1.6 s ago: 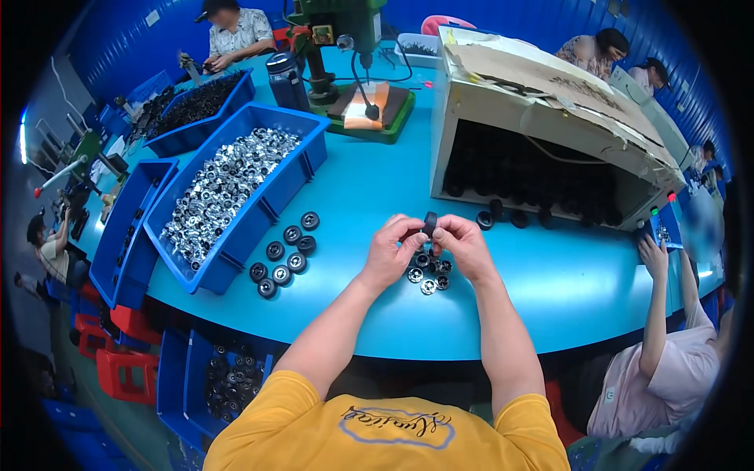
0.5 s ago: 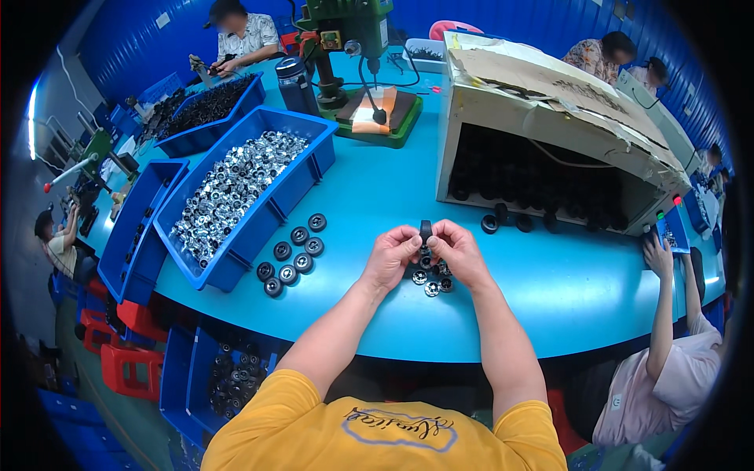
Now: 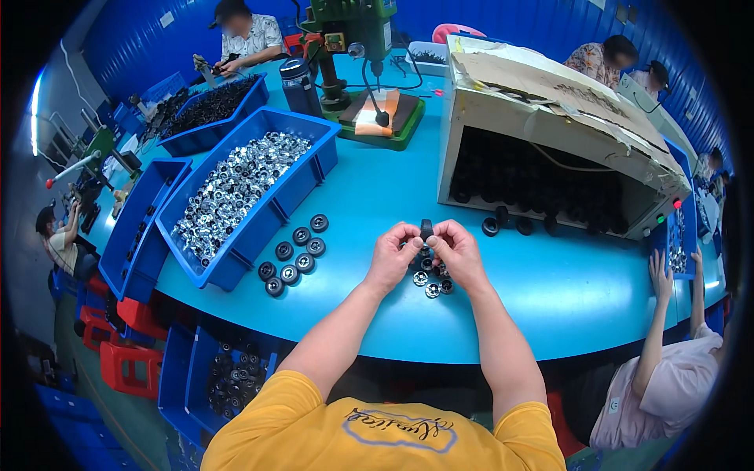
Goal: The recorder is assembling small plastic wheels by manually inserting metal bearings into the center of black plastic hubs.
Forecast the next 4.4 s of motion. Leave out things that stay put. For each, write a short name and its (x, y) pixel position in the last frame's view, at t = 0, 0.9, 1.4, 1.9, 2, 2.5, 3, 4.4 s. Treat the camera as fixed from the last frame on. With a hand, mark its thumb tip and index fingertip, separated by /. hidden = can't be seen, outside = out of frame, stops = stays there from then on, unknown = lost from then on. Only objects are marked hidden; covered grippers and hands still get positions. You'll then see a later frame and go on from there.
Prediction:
black toy wheel tire: (426, 230) (426, 231) (430, 229) (434, 227) (435, 229) (430, 230) (428, 233) (391, 229)
left hand: (423, 240)/(420, 239) (423, 235)/(425, 237) (428, 236)/(427, 239) (433, 239)/(430, 240) (433, 240)/(429, 240) (430, 241)/(428, 243) (427, 242)/(426, 247) (379, 221)/(390, 221)
right hand: (427, 239)/(430, 239) (430, 248)/(435, 243) (433, 242)/(439, 243) (440, 236)/(445, 241) (440, 238)/(445, 242) (434, 244)/(440, 245) (433, 247)/(438, 246) (429, 255)/(431, 241)

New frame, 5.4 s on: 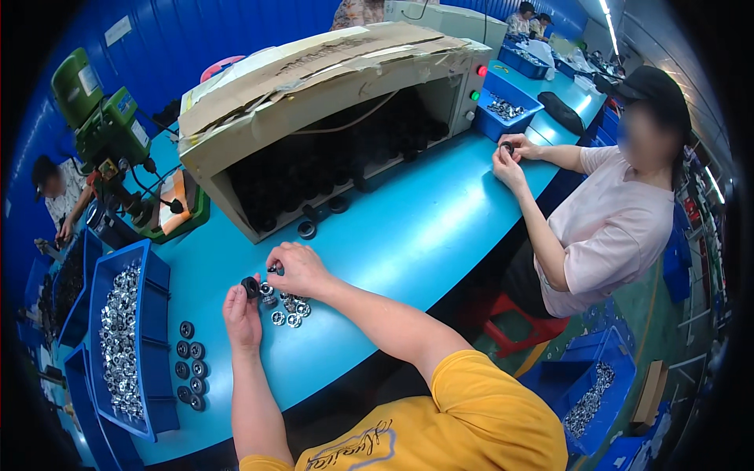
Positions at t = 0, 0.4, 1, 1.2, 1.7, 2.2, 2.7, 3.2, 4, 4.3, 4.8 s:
black toy wheel tire: (250, 287) (249, 287) (247, 277) (248, 283) (250, 282) (248, 283) (247, 288) (246, 285) (366, 396) (394, 413) (404, 406)
chrome wheel insert: (276, 268) (270, 262) (259, 269) (254, 280) (253, 282) (251, 285) (250, 292) (245, 290) (366, 400) (393, 415) (405, 408)
left hand: (238, 289)/(247, 287) (234, 287)/(246, 283) (236, 284)/(243, 279) (237, 289)/(243, 282) (248, 288)/(248, 275) (248, 287)/(246, 270) (248, 290)/(247, 276) (243, 289)/(242, 276) (353, 394)/(357, 384) (390, 414)/(393, 404) (405, 414)/(404, 397)
right hand: (272, 278)/(274, 267) (264, 273)/(269, 258) (264, 281)/(261, 266) (260, 289)/(255, 273) (258, 288)/(254, 276) (257, 286)/(252, 277) (256, 294)/(253, 278) (252, 292)/(252, 280) (381, 406)/(368, 373) (399, 422)/(386, 409) (408, 411)/(400, 404)

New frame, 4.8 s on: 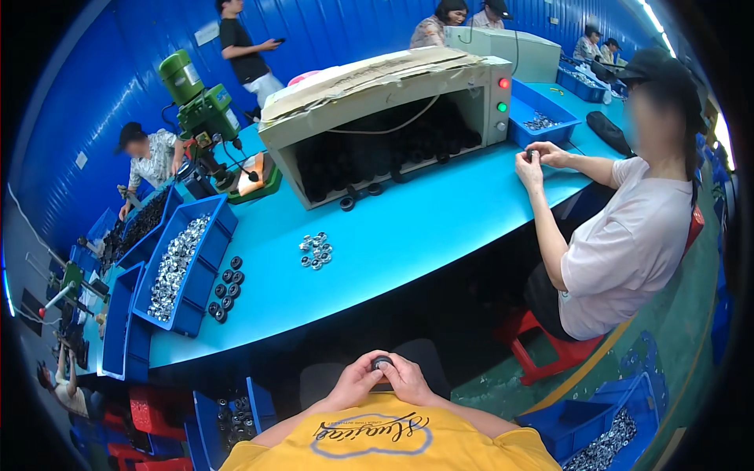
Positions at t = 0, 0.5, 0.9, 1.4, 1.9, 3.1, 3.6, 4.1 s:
black toy wheel tire: (382, 363) (361, 374) (363, 376) (361, 375) (365, 375) (356, 379) (344, 380) (352, 377)
chrome wheel insert: (382, 365) (361, 376) hidden hidden hidden (358, 378) (344, 379) hidden
left hand: (379, 371)/(385, 356) (359, 382)/(363, 367) (358, 383)/(365, 370) (356, 381)/(362, 370) (364, 388)/(363, 365) (363, 386)/(360, 370) (350, 383)/(347, 371) (358, 383)/(357, 369)
right hand: (382, 367)/(379, 361) (361, 377)/(361, 375) (362, 381)/(362, 379) (358, 379)/(360, 380) (362, 381)/(363, 380) (363, 380)/(359, 382) (350, 378)/(346, 380) (354, 378)/(350, 377)

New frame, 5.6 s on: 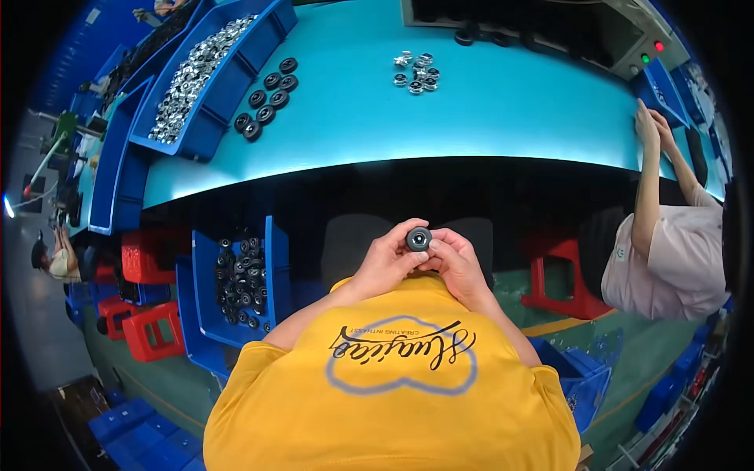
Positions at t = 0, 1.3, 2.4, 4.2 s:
black toy wheel tire: (418, 239) (433, 218) (309, 146) (235, 139)
chrome wheel insert: (418, 239) (432, 215) hidden hidden
left hand: (426, 257)/(427, 226) (421, 229)/(430, 211) (304, 148)/(301, 147) (240, 143)/(234, 129)
right hand: (433, 243)/(424, 238) (434, 232)/(438, 201) (430, 203)/(424, 202) (422, 151)/(423, 150)

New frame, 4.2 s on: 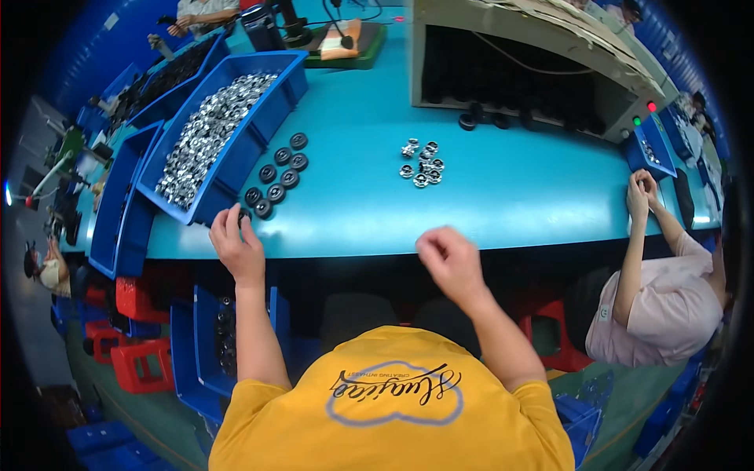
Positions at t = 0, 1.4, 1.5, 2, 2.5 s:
black toy wheel tire: (468, 121) (399, 124) (412, 129) (374, 127) (383, 126)
left hand: (250, 220)/(245, 207) (398, 137)/(396, 137) (402, 141)/(401, 141) (374, 130)/(374, 134) (374, 126)/(380, 121)
right hand: (423, 245)/(424, 243) (404, 131)/(407, 133) (412, 135)/(414, 136) (469, 107)/(463, 110) (489, 114)/(484, 115)

